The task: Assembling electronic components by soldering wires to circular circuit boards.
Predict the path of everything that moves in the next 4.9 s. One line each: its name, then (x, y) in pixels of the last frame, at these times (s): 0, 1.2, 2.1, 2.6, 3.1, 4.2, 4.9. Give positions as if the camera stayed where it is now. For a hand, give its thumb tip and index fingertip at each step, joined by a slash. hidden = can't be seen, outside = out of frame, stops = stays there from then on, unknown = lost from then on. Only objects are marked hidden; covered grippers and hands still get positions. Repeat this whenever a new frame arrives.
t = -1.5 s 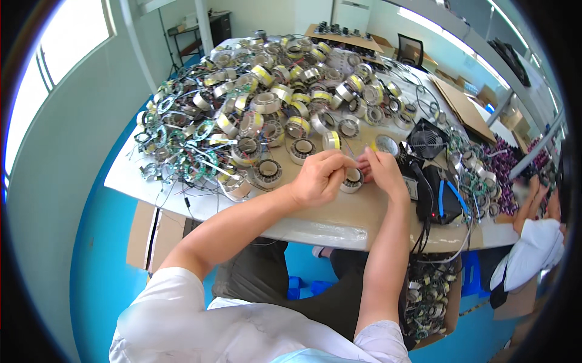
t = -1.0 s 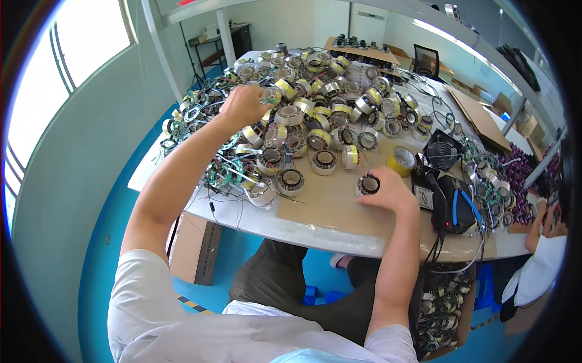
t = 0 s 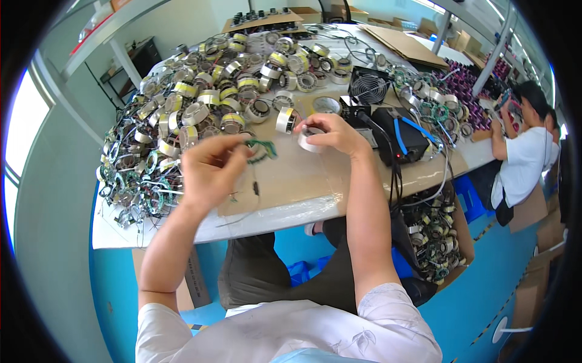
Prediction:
motor stator ring with yellow tape: (312, 139) (307, 161) (297, 167) stops
green circular circuit board with wires: (260, 150) (274, 134) (273, 131) (276, 131) (272, 129) stops
left hand: (239, 148)/(243, 137) (274, 137)/(271, 128) (269, 135)/(266, 124) stops
right hand: (307, 143)/(301, 132) (308, 160)/(299, 146) (292, 144)/(286, 135) (290, 142)/(286, 134) (277, 134)/(276, 130) stops

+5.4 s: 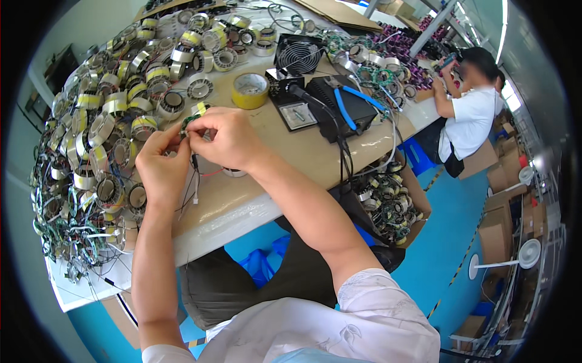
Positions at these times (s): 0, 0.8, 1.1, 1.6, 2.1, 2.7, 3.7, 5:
motor stator ring with yellow tape: (234, 170) (234, 170) (234, 170) (234, 170) (234, 170) (234, 170) (232, 160) (223, 152)
right hand: (193, 136)/(192, 126) (191, 137)/(194, 131) (199, 135)/(201, 129) (198, 135)/(199, 130) (197, 135)/(200, 130) (206, 128)/(205, 125) (225, 172)/(237, 134) (222, 162)/(218, 155)

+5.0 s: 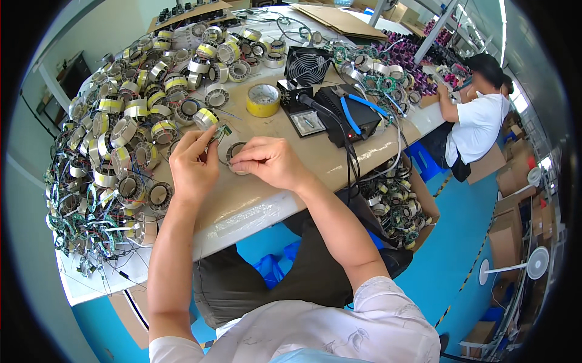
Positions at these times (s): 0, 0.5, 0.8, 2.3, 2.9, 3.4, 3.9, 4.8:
motor stator ring with yellow tape: (238, 156) (233, 158) (231, 163) (234, 166) (226, 166) (230, 166) (232, 167) (230, 161)
right hand: (238, 165)/(234, 159) (223, 131)/(224, 129) (222, 138)/(223, 134) (229, 134)/(227, 119) (228, 129)/(230, 120) (227, 129)/(231, 129) (227, 129)/(232, 128) (238, 132)/(236, 132)

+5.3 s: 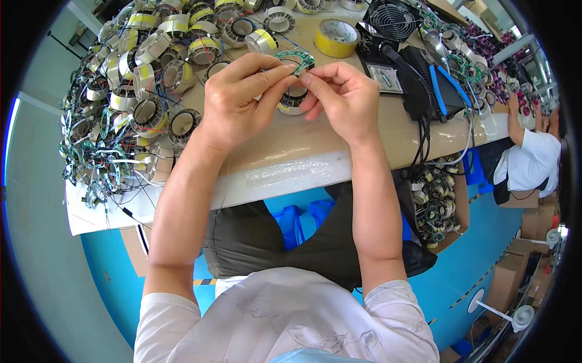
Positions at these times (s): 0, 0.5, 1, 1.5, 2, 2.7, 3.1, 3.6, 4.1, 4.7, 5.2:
black soldering iron: (395, 56) (395, 56) (395, 56) (395, 56) (395, 56) (395, 56) (397, 59) (362, 75) (381, 89) (369, 108) (369, 107)
left hand: (285, 77)/(291, 67) (284, 80)/(292, 69) (283, 80)/(292, 68) (264, 57)/(256, 37) (267, 61)/(259, 62) (274, 70)/(269, 70) stops
right hand: (306, 76)/(305, 77) (305, 78)/(304, 79) (311, 64)/(308, 56) (312, 63)/(309, 52) (312, 64)/(310, 53) (350, 52)/(346, 46) (410, 60)/(398, 63) (356, 66)/(361, 52) (391, 93)/(392, 84) (393, 113)/(382, 97) (386, 110)/(380, 101)

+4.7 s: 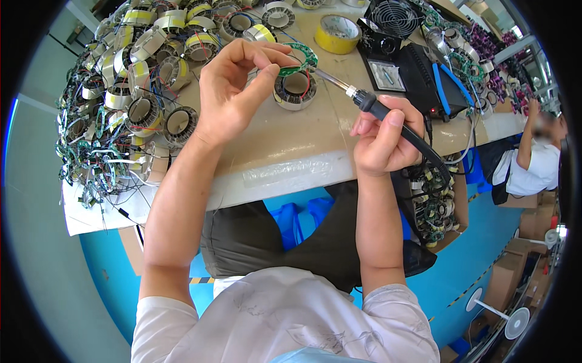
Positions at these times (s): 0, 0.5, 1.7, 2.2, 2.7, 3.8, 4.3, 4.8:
black soldering iron: (373, 106) (372, 106) (374, 107) (374, 108) (379, 108) (376, 108) (363, 106) (361, 106)
left hand: (273, 68)/(271, 70) (273, 67)/(270, 70) (276, 69)/(271, 69) (277, 69)/(272, 69) (276, 68)/(274, 71) (274, 71)/(266, 71) (265, 74)/(257, 73) (266, 75)/(256, 75)
right hand: (397, 112)/(385, 95) (389, 109)/(383, 99) (397, 113)/(385, 96) (395, 111)/(386, 97) (396, 112)/(390, 101) (399, 114)/(390, 102) (381, 111)/(377, 99) (381, 109)/(375, 98)

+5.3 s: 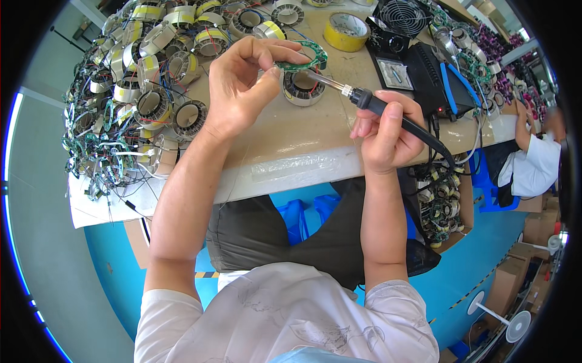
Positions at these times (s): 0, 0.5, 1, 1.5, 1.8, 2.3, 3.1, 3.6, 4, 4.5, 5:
green circular circuit board with wires: (306, 56) (306, 55) (305, 55) (304, 55) (303, 55) (305, 55) (356, 98) (360, 113) (357, 119) (354, 113) (353, 114)
black soldering iron: (374, 100) (378, 98) (375, 99) (387, 84) (393, 76) (356, 65) (380, 124) (376, 135) (370, 134) (391, 167) (388, 175)
left hand: (276, 71)/(269, 69) (274, 69)/(267, 68) (274, 71)/(268, 69) (275, 72)/(267, 69) (276, 70)/(266, 68) (277, 66)/(270, 65) (326, 118)/(348, 114) (334, 130)/(352, 125) (337, 128)/(345, 123) (341, 121)/(345, 119) (342, 120)/(344, 120)

